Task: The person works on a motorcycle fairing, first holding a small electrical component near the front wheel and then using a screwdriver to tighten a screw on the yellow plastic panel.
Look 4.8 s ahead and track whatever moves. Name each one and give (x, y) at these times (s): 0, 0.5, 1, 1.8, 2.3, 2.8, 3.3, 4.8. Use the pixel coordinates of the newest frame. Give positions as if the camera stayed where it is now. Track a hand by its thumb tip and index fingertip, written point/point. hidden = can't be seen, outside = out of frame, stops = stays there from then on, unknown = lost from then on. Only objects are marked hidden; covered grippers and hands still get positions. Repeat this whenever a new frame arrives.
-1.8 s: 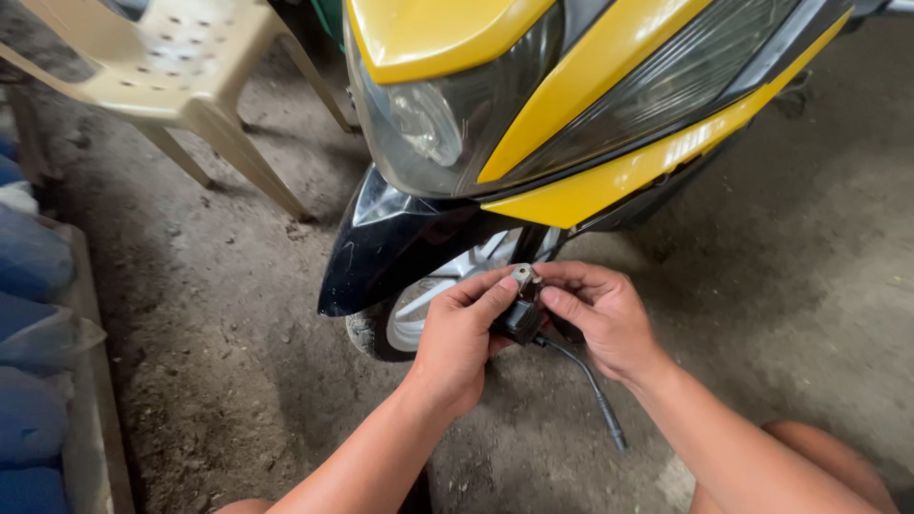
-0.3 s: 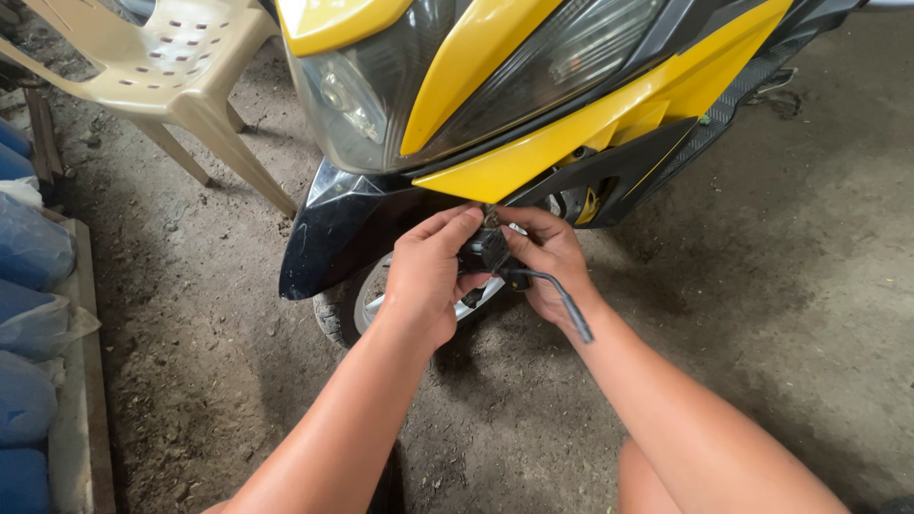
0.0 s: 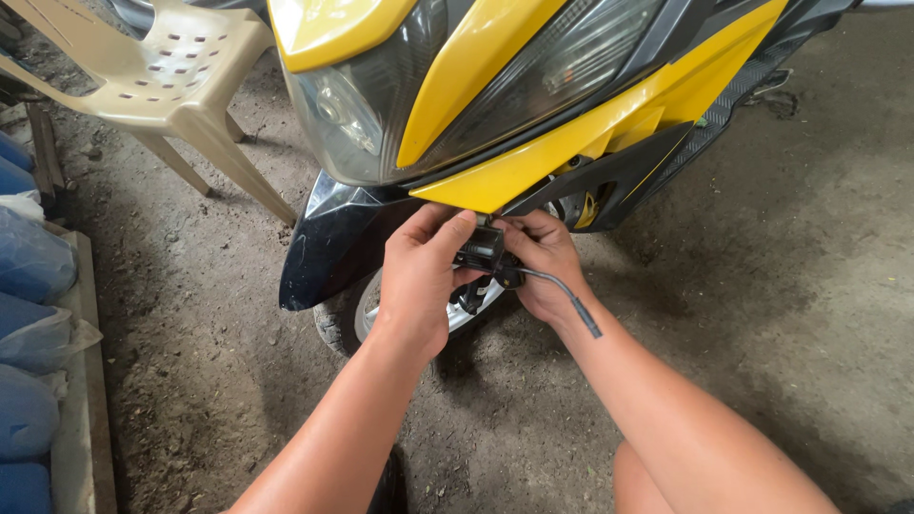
small black auxiliary light with cable: (483, 248) (475, 236) (474, 237) (469, 237) (474, 236) (478, 239) (482, 237) (492, 233)
left hand: (468, 212)/(478, 209) (445, 201)/(460, 203) (452, 208)/(462, 197) (440, 199)/(456, 204) (438, 198)/(458, 200) (443, 199)/(461, 202) (441, 197)/(461, 200) (471, 229)/(469, 197)
right hand: (502, 225)/(493, 215) (491, 219)/(486, 210) (487, 218)/(481, 202) (480, 241)/(475, 215) (483, 240)/(481, 219) (491, 229)/(482, 220) (493, 237)/(487, 218) (486, 228)/(461, 226)

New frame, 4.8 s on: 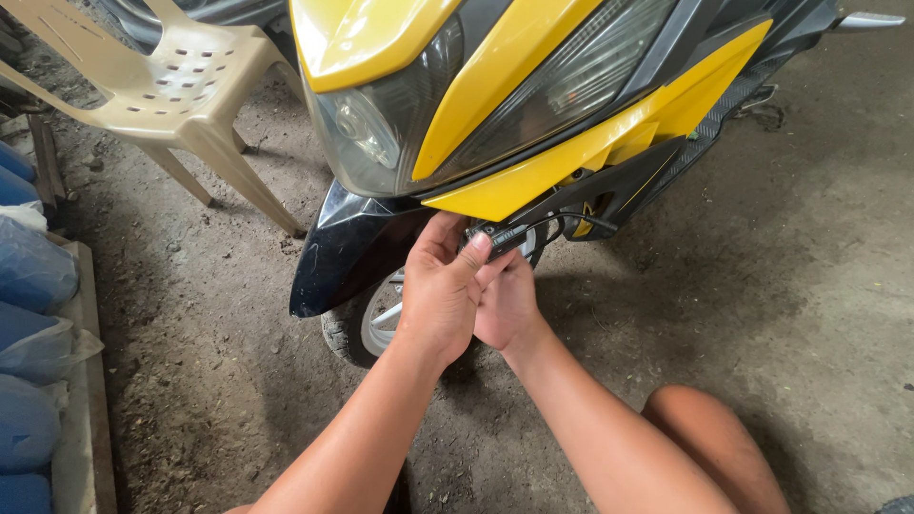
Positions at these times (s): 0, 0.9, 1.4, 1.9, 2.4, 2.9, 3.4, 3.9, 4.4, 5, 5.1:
left hand: (483, 236)/(480, 206) (460, 210)/(475, 211) stops
right hand: (494, 236)/(470, 234) (503, 247)/(519, 231) (469, 257)/(464, 246) (484, 233)/(488, 224) (480, 256)/(486, 251) (485, 258)/(484, 249) (480, 247)/(460, 238) (489, 238)/(466, 233) (498, 239)/(481, 234) (489, 242)/(474, 240) (491, 241)/(474, 239)

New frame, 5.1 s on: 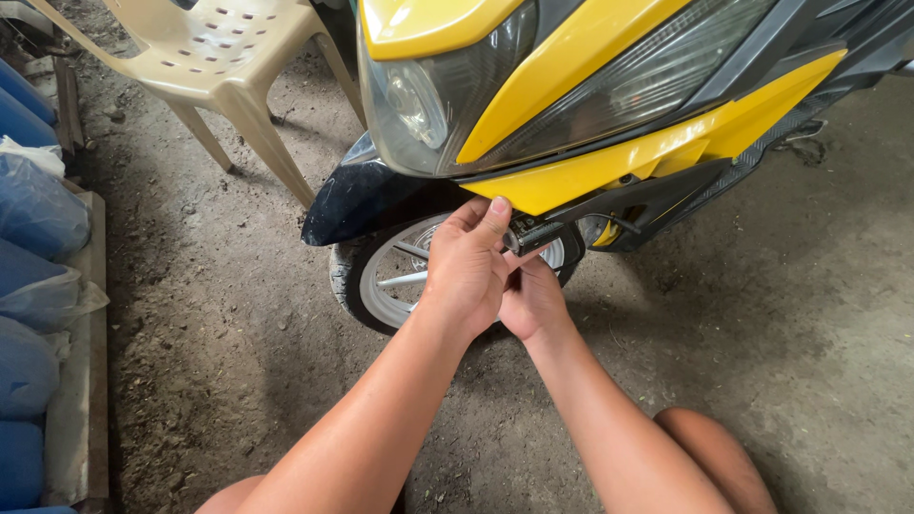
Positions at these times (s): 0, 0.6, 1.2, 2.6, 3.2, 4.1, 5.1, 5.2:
left hand: (497, 198)/(516, 198) (495, 197)/(509, 192) (496, 198)/(510, 188) (494, 199)/(511, 194) (494, 199)/(511, 193) (539, 245)/(517, 195) stops

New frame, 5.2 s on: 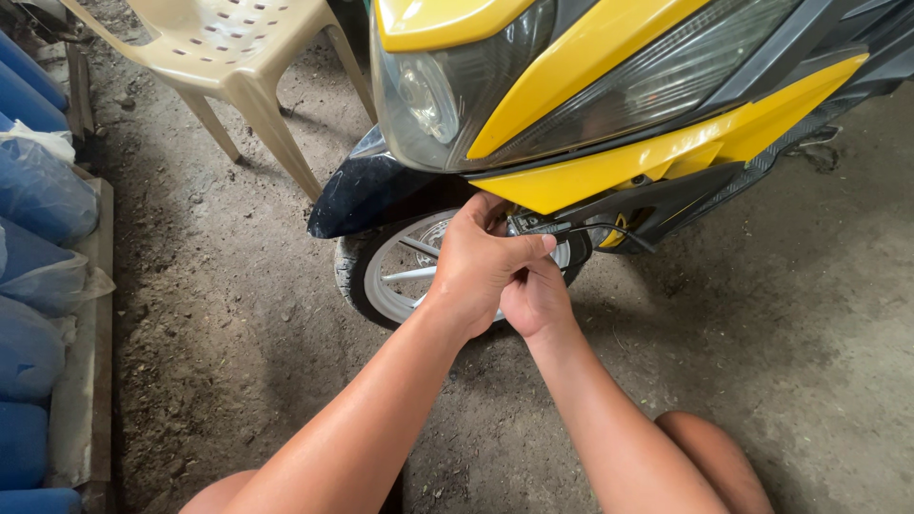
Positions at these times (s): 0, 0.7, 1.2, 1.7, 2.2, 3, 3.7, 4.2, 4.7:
small black auxiliary light with cable: (537, 226) (540, 224) (543, 224) (539, 224) (541, 208) (531, 256) (535, 221) (531, 228) (529, 226)
left hand: (550, 240)/(530, 189) (558, 238)/(526, 187) (563, 240)/(528, 186) (561, 239)/(525, 186) (556, 214)/(537, 181) (545, 256)/(507, 210) (529, 235)/(500, 184) (531, 237)/(500, 182) (536, 238)/(504, 184)
right hand: (522, 240)/(510, 234) (516, 228)/(490, 220) (525, 230)/(492, 215) (519, 228)/(488, 213) (521, 225)/(519, 217) (515, 253)/(508, 235) (515, 237)/(505, 208) (534, 234)/(520, 198) (504, 232)/(499, 199)

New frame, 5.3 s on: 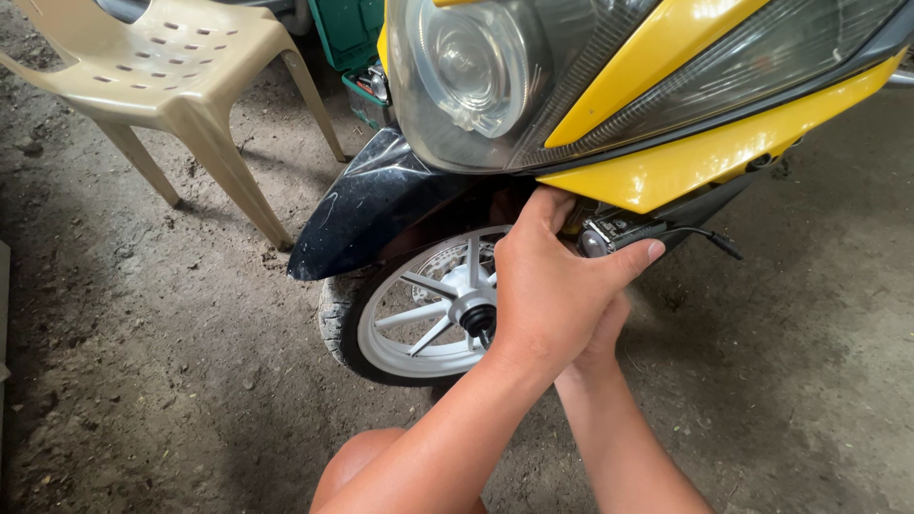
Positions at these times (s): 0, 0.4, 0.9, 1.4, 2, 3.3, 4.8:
left hand: (655, 246)/(597, 184) (655, 246)/(592, 182) (655, 251)/(590, 189) (651, 249)/(588, 188) (656, 256)/(592, 190) (664, 261)/(595, 192) (634, 267)/(585, 223)
right hand: (585, 243)/(561, 204) (609, 243)/(551, 204) (571, 240)/(540, 205) (596, 237)/(551, 204) (575, 230)/(541, 208) (604, 244)/(552, 218) (572, 242)/(553, 235)

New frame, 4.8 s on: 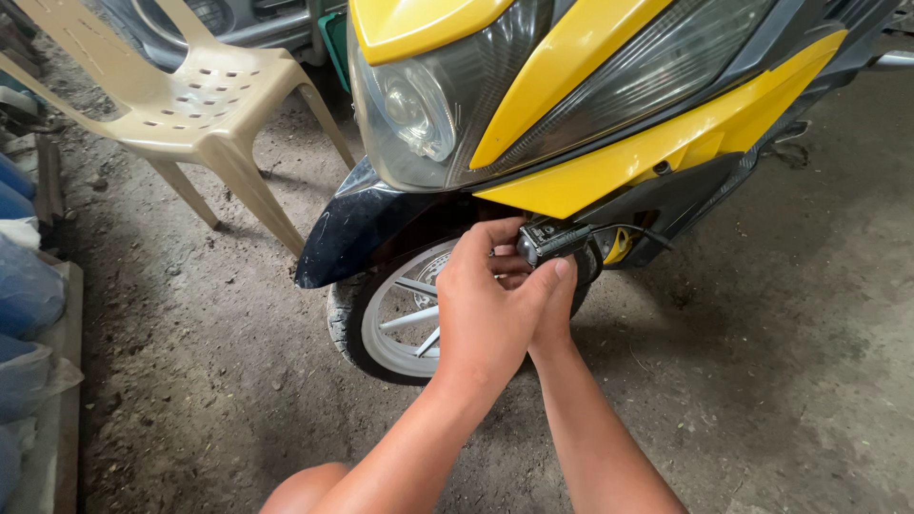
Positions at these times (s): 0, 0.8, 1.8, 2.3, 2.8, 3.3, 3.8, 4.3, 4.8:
left hand: (558, 266)/(519, 227) (574, 259)/(526, 221) (565, 269)/(514, 216) (563, 275)/(518, 216) (549, 254)/(514, 202) (507, 225)/(515, 212) (501, 202)/(518, 202) (503, 204)/(522, 204) (510, 212)/(524, 204)
right hand: (534, 244)/(520, 239) (542, 244)/(517, 231) (534, 244)/(503, 240) (545, 242)/(515, 218) (555, 233)/(530, 213) (504, 241)/(512, 229) (508, 226)/(512, 215) (503, 219)/(515, 211) (510, 228)/(515, 216)

